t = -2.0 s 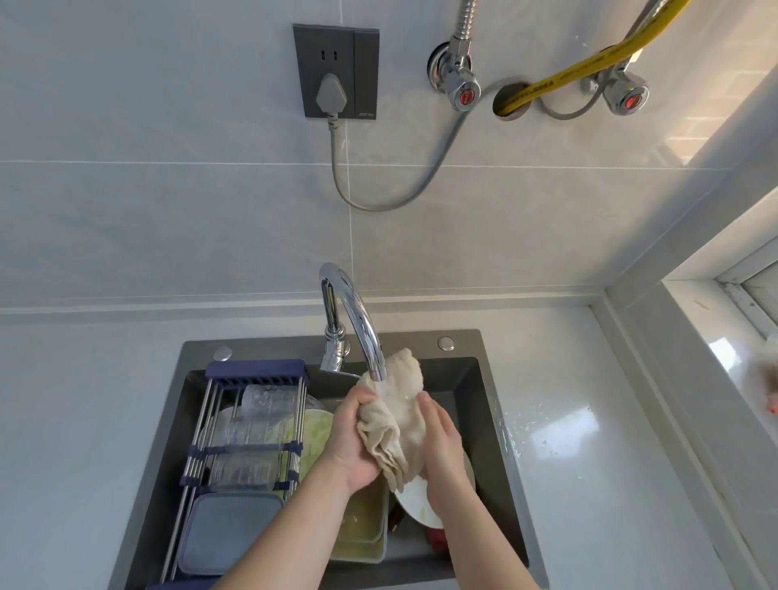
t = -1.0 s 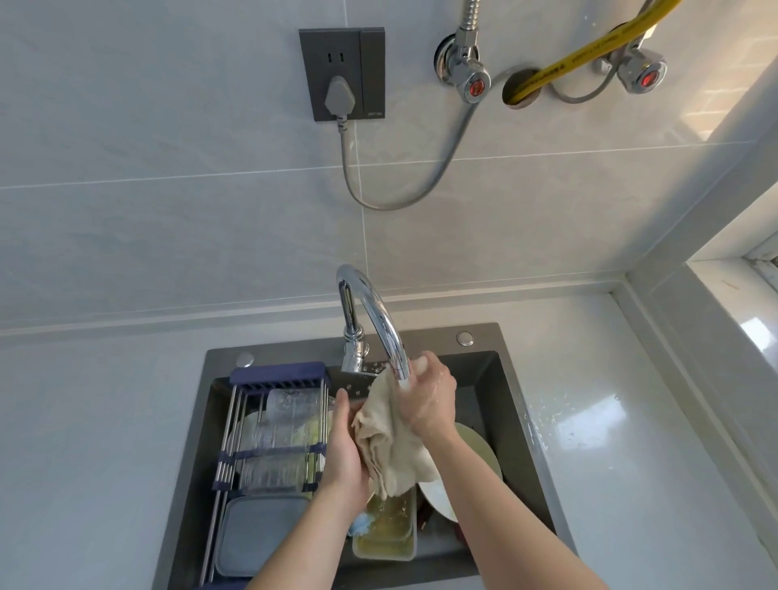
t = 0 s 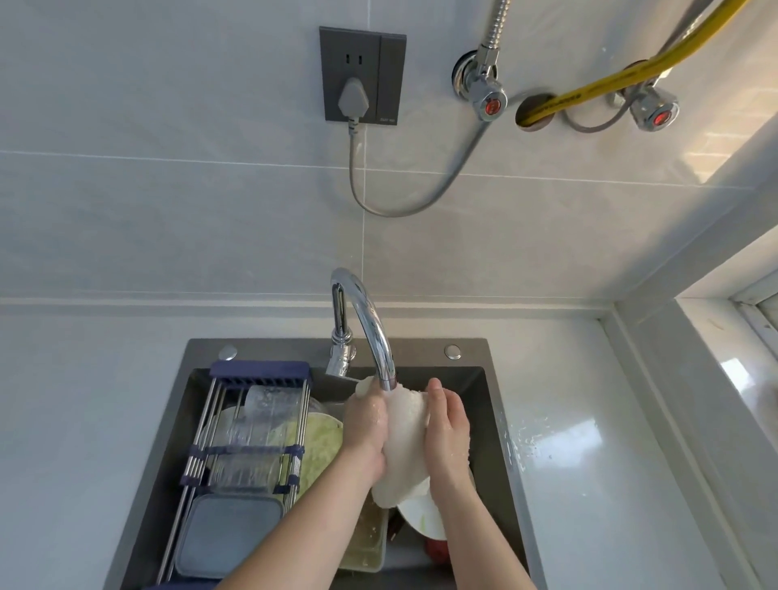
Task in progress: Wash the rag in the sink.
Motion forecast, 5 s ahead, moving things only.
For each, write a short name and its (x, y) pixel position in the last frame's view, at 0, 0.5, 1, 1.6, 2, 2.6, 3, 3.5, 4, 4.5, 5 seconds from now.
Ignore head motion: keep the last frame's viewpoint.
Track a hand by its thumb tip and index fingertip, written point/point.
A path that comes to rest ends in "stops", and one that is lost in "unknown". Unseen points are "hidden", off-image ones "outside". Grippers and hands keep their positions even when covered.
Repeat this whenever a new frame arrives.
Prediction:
cream cloth rag: (400, 438) (392, 427) (380, 431) (373, 436) (373, 422) (393, 420) (396, 433) (380, 436) (379, 438) (427, 439) (372, 442)
left hand: (391, 371)/(401, 388) (371, 373)/(391, 398) (367, 391)/(381, 410) (333, 390)/(348, 415) (373, 392)/(368, 405) (360, 383)/(368, 381) (367, 385)/(379, 387) (367, 403)/(376, 413) (366, 394)/(380, 413) (383, 374)/(367, 369) (385, 425)/(386, 434)
right hand: (436, 381)/(423, 390) (383, 392)/(388, 389) (375, 389)/(374, 412) (400, 414)/(411, 387) (373, 420)/(377, 389) (422, 429)/(435, 419) (420, 406)/(434, 402) (380, 389)/(386, 392) (387, 399)/(393, 399) (451, 418)/(465, 419) (390, 474)/(393, 462)

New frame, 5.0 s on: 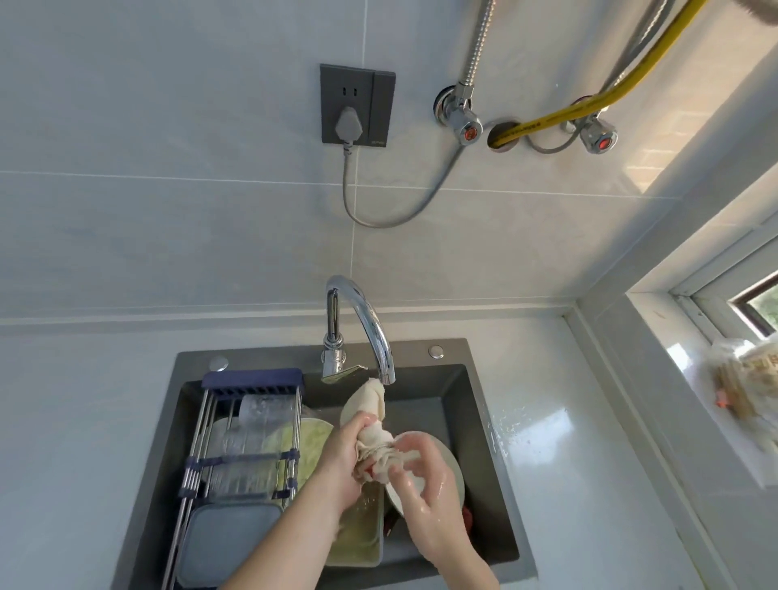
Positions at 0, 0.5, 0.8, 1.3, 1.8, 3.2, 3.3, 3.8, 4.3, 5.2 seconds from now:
cream cloth rag: (373, 435) (332, 463) (315, 486) (349, 460) (362, 448) (381, 448) (382, 455) (388, 442) (369, 465) (382, 468)
left hand: (384, 419)/(383, 429) (356, 462)/(356, 476) (363, 488)/(347, 493) (347, 493)/(344, 483) (349, 491)/(357, 454) (352, 430)/(375, 419) (348, 442)/(373, 434) (346, 440)/(376, 416) (385, 511)/(357, 463) (353, 472)/(364, 448)
right hand: (394, 461)/(396, 450) (351, 464)/(363, 389) (347, 464)/(330, 406) (367, 464)/(361, 429) (374, 469)/(377, 404) (377, 486)/(380, 471) (373, 495)/(372, 482) (379, 470)/(397, 414) (404, 466)/(379, 414) (381, 499)/(386, 480)

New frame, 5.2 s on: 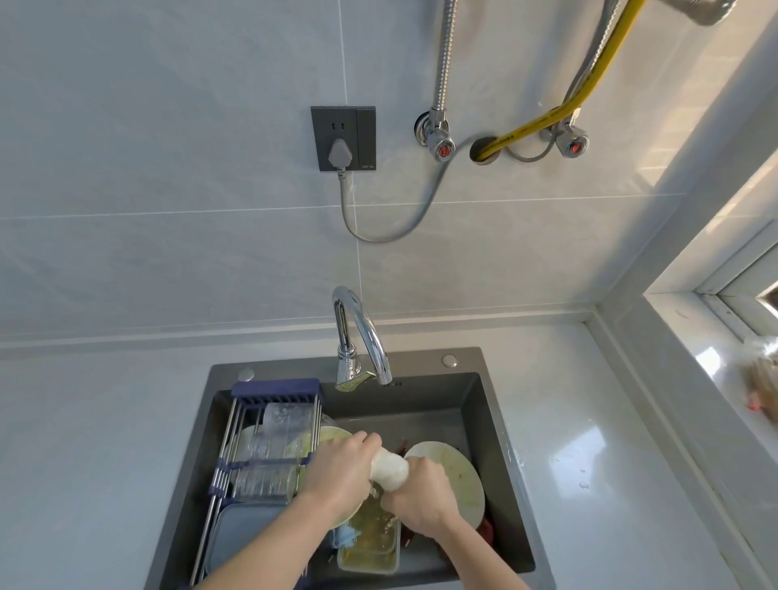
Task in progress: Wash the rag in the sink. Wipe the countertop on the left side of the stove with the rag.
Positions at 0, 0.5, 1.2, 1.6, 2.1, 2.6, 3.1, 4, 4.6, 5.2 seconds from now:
cream cloth rag: (387, 470) (381, 467) (387, 458) (412, 448) (428, 526) outside outside hidden hidden outside
left hand: (360, 473)/(370, 451) (350, 484)/(362, 460) (379, 439)/(381, 459) (418, 468)/(404, 443) (410, 478)/(427, 484) outside outside unknown
right hand: (385, 499)/(391, 482) (374, 500)/(382, 477) (428, 461)/(436, 430) (456, 447)/(450, 444) (476, 513)/(483, 493) outside unknown

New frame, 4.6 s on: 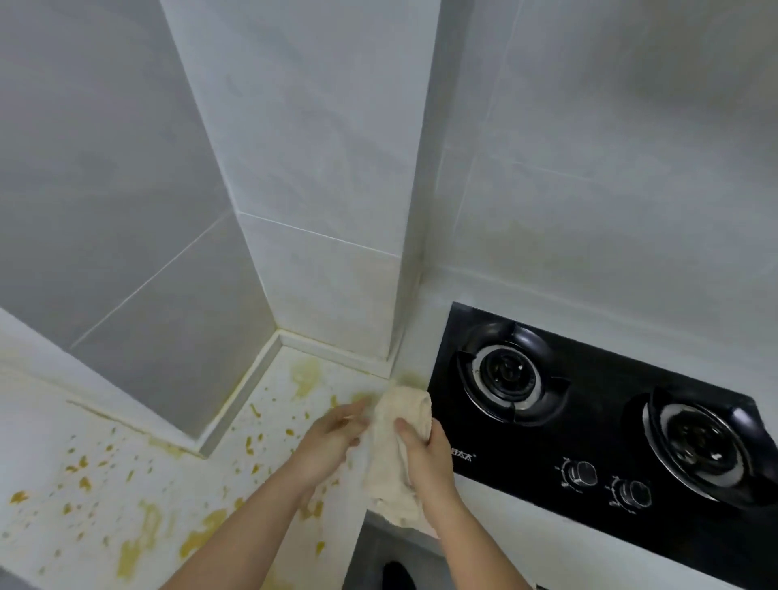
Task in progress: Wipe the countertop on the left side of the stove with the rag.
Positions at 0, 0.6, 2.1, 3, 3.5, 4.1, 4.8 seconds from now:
cream cloth rag: (396, 456) (421, 330) (389, 405) (258, 477) (343, 409) (298, 372) (246, 455)
left hand: (367, 414)/(369, 405) (341, 422)/(348, 425) (292, 460)/(302, 449) (236, 532)/(254, 518) (180, 438)/(116, 435) (175, 378)/(72, 366) (173, 378)/(62, 366)
right hand: (395, 422)/(406, 413) (416, 317)/(429, 298) (376, 433)/(383, 396) (256, 514)/(248, 470) (343, 438)/(342, 395) (301, 399)/(299, 364) (224, 483)/(227, 451)

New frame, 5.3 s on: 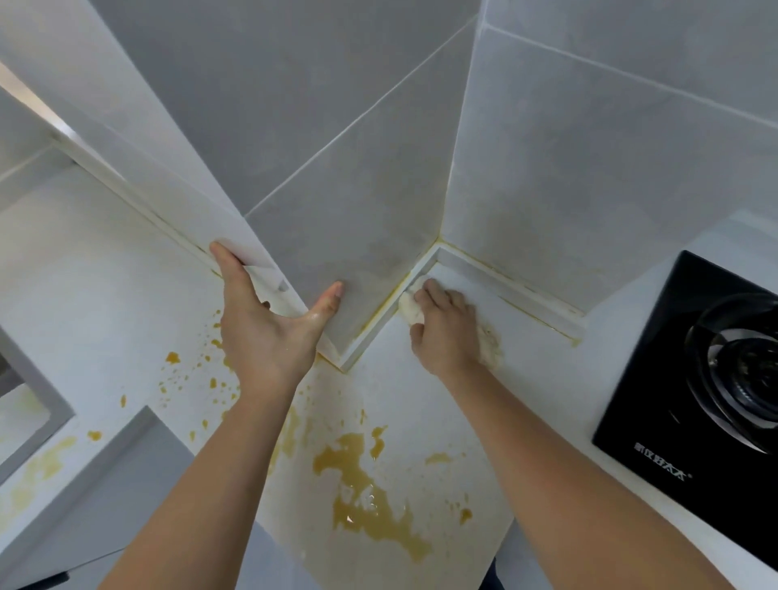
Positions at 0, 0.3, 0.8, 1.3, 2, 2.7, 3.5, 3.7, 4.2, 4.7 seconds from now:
cream cloth rag: (444, 322) (417, 363) (415, 370) (461, 347) (506, 326) (576, 363) (623, 315) (612, 336) (547, 422) outside
left hand: (343, 280)/(212, 232) (345, 284)/(233, 240) (347, 280)/(216, 237) (368, 370)/(289, 331) (461, 371)/(460, 315) (553, 387)/(559, 341) (549, 394)/(564, 356) (521, 391)/(545, 357) (415, 449)/(451, 413) (337, 541)/(375, 488)
right hand: (417, 334)/(420, 304) (399, 380)/(385, 355) (390, 384)/(380, 357) (443, 357)/(441, 325) (489, 327)/(483, 302) (563, 377)/(569, 351) (622, 294)/(645, 275) (609, 305)/(630, 283) (532, 393)/(542, 362) (397, 555)/(426, 511)

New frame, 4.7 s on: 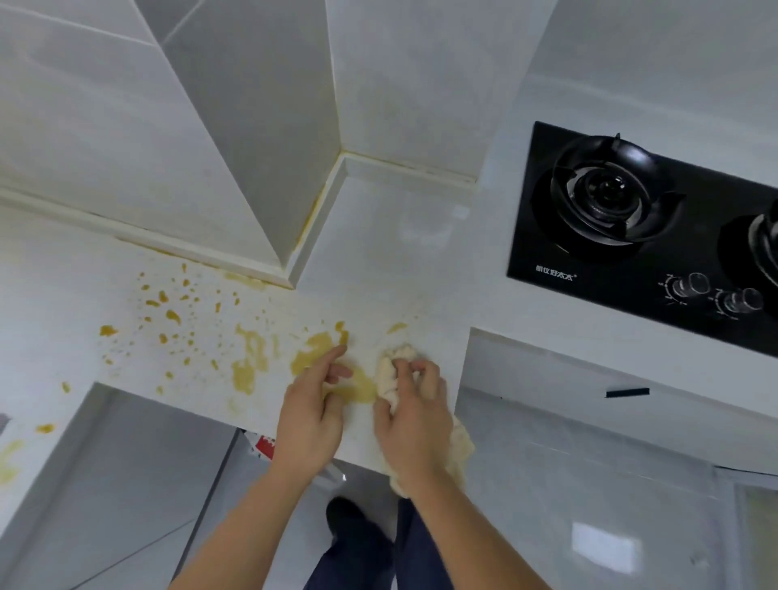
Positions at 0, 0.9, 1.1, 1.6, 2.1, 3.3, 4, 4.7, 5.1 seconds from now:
cream cloth rag: (419, 414) (384, 336) (445, 317) (377, 342) (475, 305) (274, 365) (285, 384) (123, 340) (91, 301)
left hand: (329, 397)/(348, 346) (273, 406)/(293, 359) (304, 400)/(330, 356) (346, 342)/(355, 300) (408, 354)/(418, 318) (236, 445)/(246, 384) (273, 437)/(280, 388) (77, 383)/(107, 332) (72, 327)/(78, 288)
right hand: (383, 401)/(396, 364) (363, 320)/(372, 291) (426, 293)/(442, 268) (354, 335)/(349, 304) (463, 298)/(479, 256) (271, 359)/(289, 329) (285, 397)/(311, 343) (106, 347)/(161, 329) (89, 312)/(122, 275)

